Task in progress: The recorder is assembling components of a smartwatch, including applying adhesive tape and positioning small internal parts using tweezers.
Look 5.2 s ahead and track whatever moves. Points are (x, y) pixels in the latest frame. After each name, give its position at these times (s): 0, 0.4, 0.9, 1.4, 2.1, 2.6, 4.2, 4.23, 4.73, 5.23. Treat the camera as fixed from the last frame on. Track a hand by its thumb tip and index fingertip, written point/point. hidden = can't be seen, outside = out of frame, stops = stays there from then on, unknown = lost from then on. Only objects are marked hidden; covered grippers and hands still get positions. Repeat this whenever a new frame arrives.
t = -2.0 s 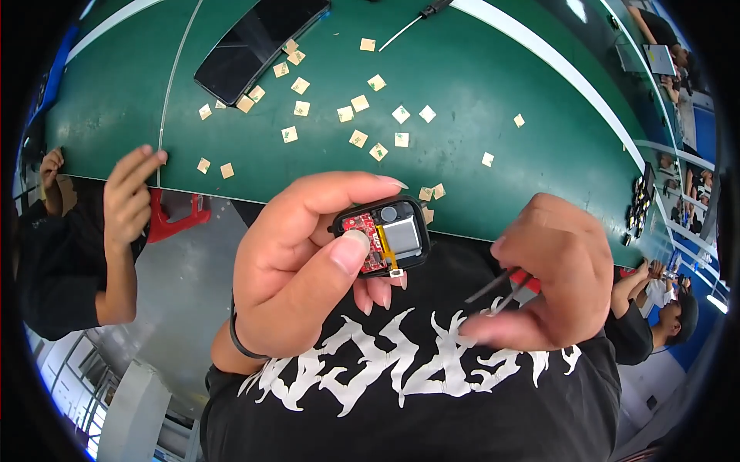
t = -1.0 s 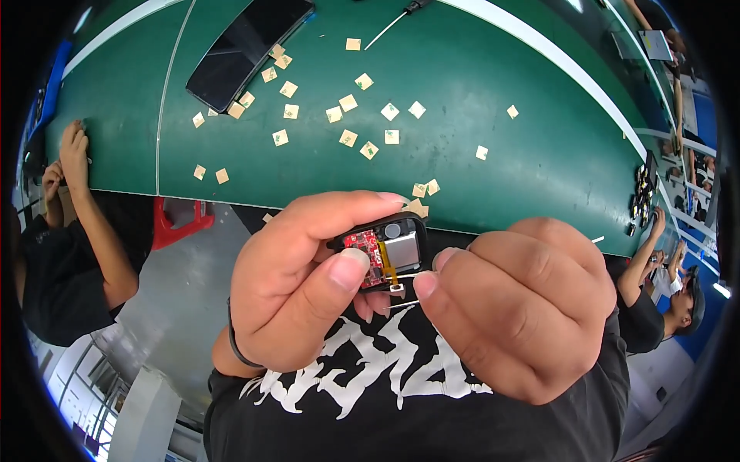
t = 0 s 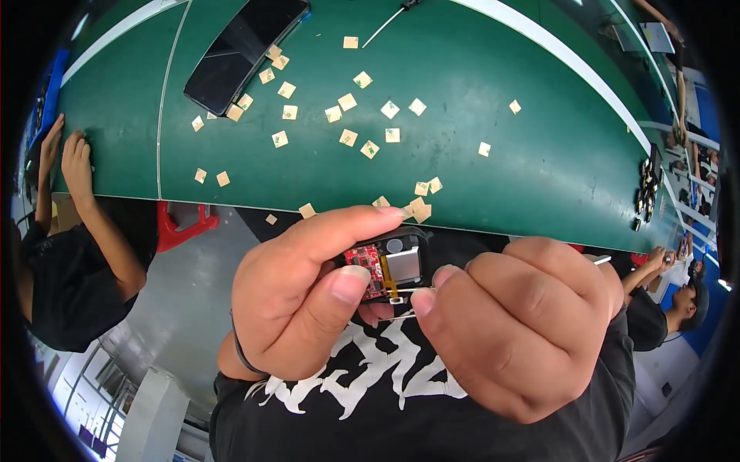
black smartwatch case with red circuit board: (385, 264) (384, 272) (382, 260) (379, 265) (383, 252) (385, 255) (391, 259) (391, 258) (236, 179) (129, 142)
metal tweezers: (412, 300) (411, 309) (404, 299) (401, 303) (405, 292) (403, 293) (418, 292) (419, 292) (498, 173) hidden
left hand: (348, 272)/(380, 205) (345, 276)/(386, 217) (347, 261)/(381, 204) (345, 266)/(380, 215) (357, 253)/(379, 209) (361, 250)/(389, 209) (343, 273)/(377, 205) (341, 272)/(376, 206) (224, 188)/(227, 151) (118, 139)/(119, 142)
right hand: (444, 283)/(441, 294) (438, 289)/(440, 295) (436, 283)/(434, 295) (428, 295)/(430, 304) (433, 284)/(434, 285) (427, 285)/(436, 290) (439, 298)/(443, 276) (438, 297)/(443, 276) (503, 192)/(507, 176) (639, 192)/(644, 185)

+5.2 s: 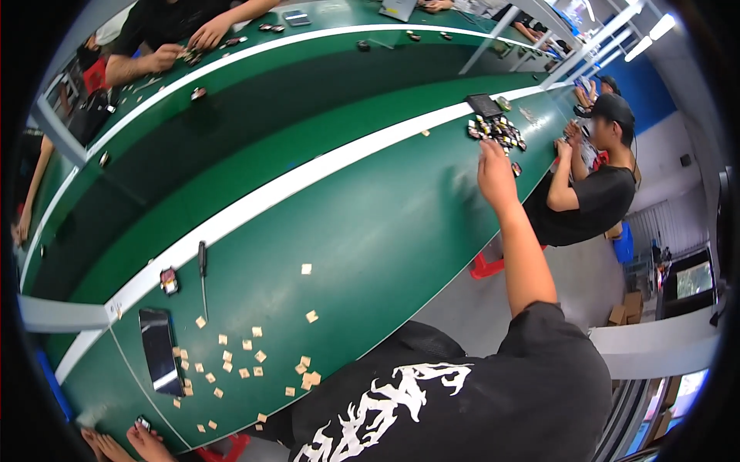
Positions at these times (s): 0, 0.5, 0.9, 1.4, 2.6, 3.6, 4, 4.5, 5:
metal tweezers: hidden hidden hidden hidden hidden hidden (349, 359) (288, 360) (265, 370)
black smartwatch case with red circuit board: (516, 169) (516, 169) (516, 169) (516, 169) (516, 169) (492, 148) (340, 355) (269, 376) (245, 382)
pile of smartwatch cases: (496, 131) (485, 142) (480, 144) (483, 141) (331, 260) (310, 263) stops
left hand: (136, 426)/(137, 426) (131, 417)/(129, 422) (438, 225)/(440, 173) (493, 173)/(496, 131) (370, 292)/(314, 243) (336, 324)/(305, 301) (332, 359)/(325, 323) (275, 379)/(262, 356) (252, 385)/(242, 363)
right hand: (479, 155)/(478, 145) (511, 133)/(505, 121) (500, 133)/(496, 122) (489, 130)/(483, 116) (312, 242)/(296, 221) (481, 149)/(487, 148) (349, 369)/(314, 349) (297, 362)/(293, 355) (277, 371)/(273, 368)

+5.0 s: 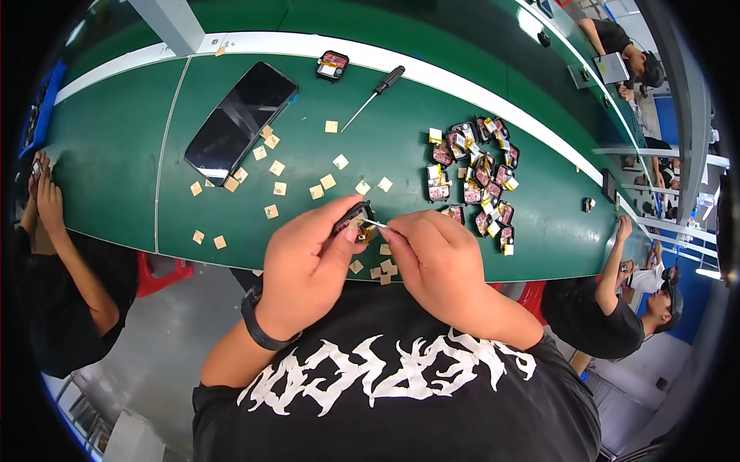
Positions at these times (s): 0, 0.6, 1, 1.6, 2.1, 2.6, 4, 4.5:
metal tweezers: (380, 225) (418, 243) (426, 230) (420, 227) (412, 218) hidden (329, 310) (318, 322)
black smartwatch case with red circuit board: (355, 221) (356, 229) (363, 230) (366, 232) (368, 241) (363, 260) (300, 291) (303, 297)
left hand: (351, 230)/(359, 199) (357, 237)/(364, 214) (361, 241)/(368, 220) (363, 246)/(373, 222) (359, 258)/(375, 227) (334, 265)/(354, 224) (260, 296)/(287, 258) (260, 291)/(290, 262)
right hand: (392, 236)/(397, 229) (383, 252)/(385, 220) (389, 244)/(391, 234) (377, 244)/(381, 235) (370, 244)/(369, 222) (369, 257)/(375, 261) (359, 310)/(343, 299) (341, 319)/(331, 305)

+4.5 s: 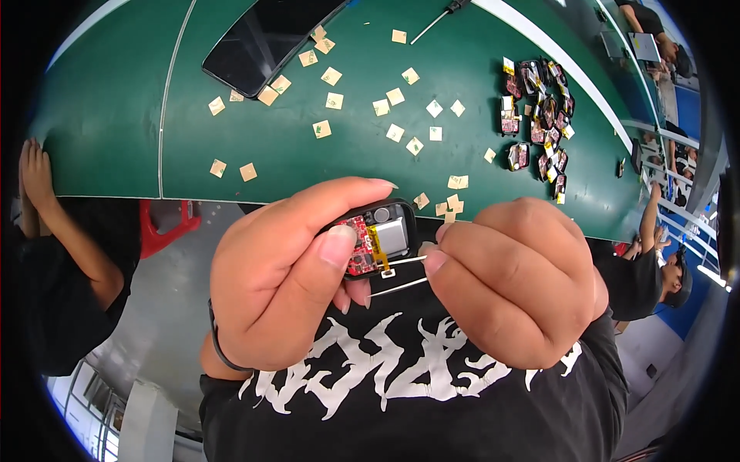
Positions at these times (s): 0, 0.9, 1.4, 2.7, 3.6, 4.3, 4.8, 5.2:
metal tweezers: (416, 271) (410, 279) (413, 273) (405, 269) (403, 273) (398, 273) (398, 277) (403, 280)
black smartwatch case with red circuit board: (376, 238) (373, 250) (377, 249) (371, 244) (371, 246) (373, 245) (369, 249) (376, 256)
left hand: (336, 231)/(367, 189) (339, 248)/(363, 200) (343, 241)/(367, 202) (341, 229)/(376, 203) (342, 231)/(375, 209) (342, 231)/(376, 206) (339, 232)/(375, 211) (346, 239)/(377, 219)
right hand: (441, 266)/(448, 246) (440, 274)/(441, 263) (450, 277)/(449, 259) (442, 274)/(437, 258) (439, 278)/(432, 265) (434, 281)/(428, 262) (432, 277)/(423, 268) (441, 278)/(433, 274)

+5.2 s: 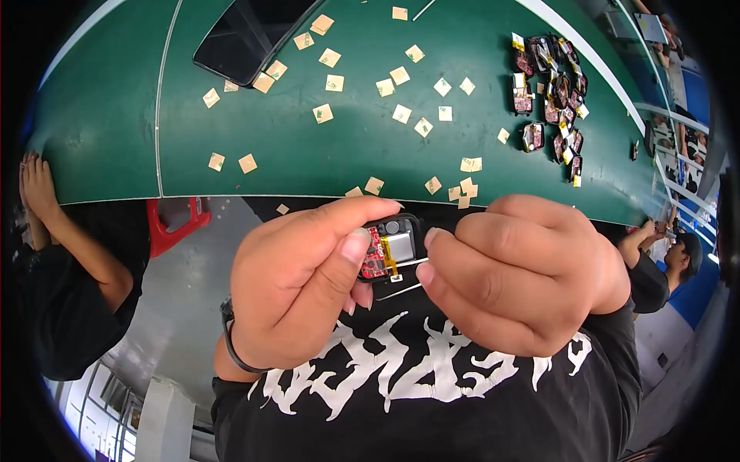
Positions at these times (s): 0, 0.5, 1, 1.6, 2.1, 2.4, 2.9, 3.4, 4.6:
metal tweezers: (415, 274) (419, 274) (420, 260) (412, 277) (420, 285) (417, 279) (430, 264) (448, 286) (426, 302)
black smartwatch case with red circuit board: (385, 248) (390, 253) (386, 234) (383, 249) (390, 266) (391, 257) (392, 242) (395, 242) (406, 256)
left hand: (351, 232)/(385, 208) (361, 238)/(391, 219) (358, 216)/(392, 201) (355, 234)/(386, 213) (364, 250)/(394, 234) (370, 235)/(400, 227) (384, 256)/(393, 203) (365, 249)/(384, 186) (376, 251)/(394, 203)
right hand: (456, 271)/(448, 267) (460, 270)/(454, 267) (461, 264)/(457, 254) (446, 278)/(441, 269) (457, 277)/(458, 275) (455, 278)/(456, 273) (469, 263)/(470, 257) (474, 275)/(474, 277) (457, 300)/(448, 309)

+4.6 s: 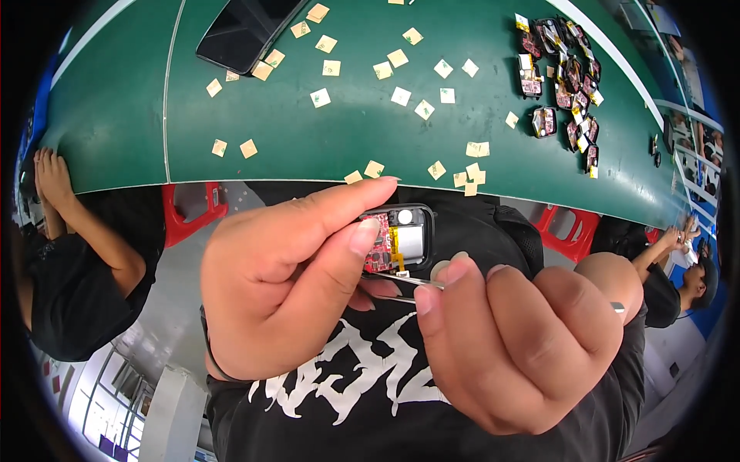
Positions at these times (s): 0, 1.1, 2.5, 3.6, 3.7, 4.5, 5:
metal tweezers: (414, 290) (405, 287) (426, 280) (428, 291) (434, 290) (423, 292) (426, 275)
black smartwatch case with red circuit board: (392, 238) (388, 240) (392, 245) (392, 265) (389, 259) (398, 263) (390, 240)
left hand: (357, 231)/(382, 182) (363, 232)/(382, 200) (353, 229)/(382, 192) (367, 248)/(395, 219) (360, 241)/(389, 214) (370, 248)/(397, 217) (354, 226)/(387, 194)
right hand: (451, 291)/(436, 298) (451, 290)/(451, 292) (457, 281)/(458, 260) (479, 292)/(470, 278) (478, 288)/(471, 274) (471, 283)/(463, 279) (468, 279)/(460, 260)

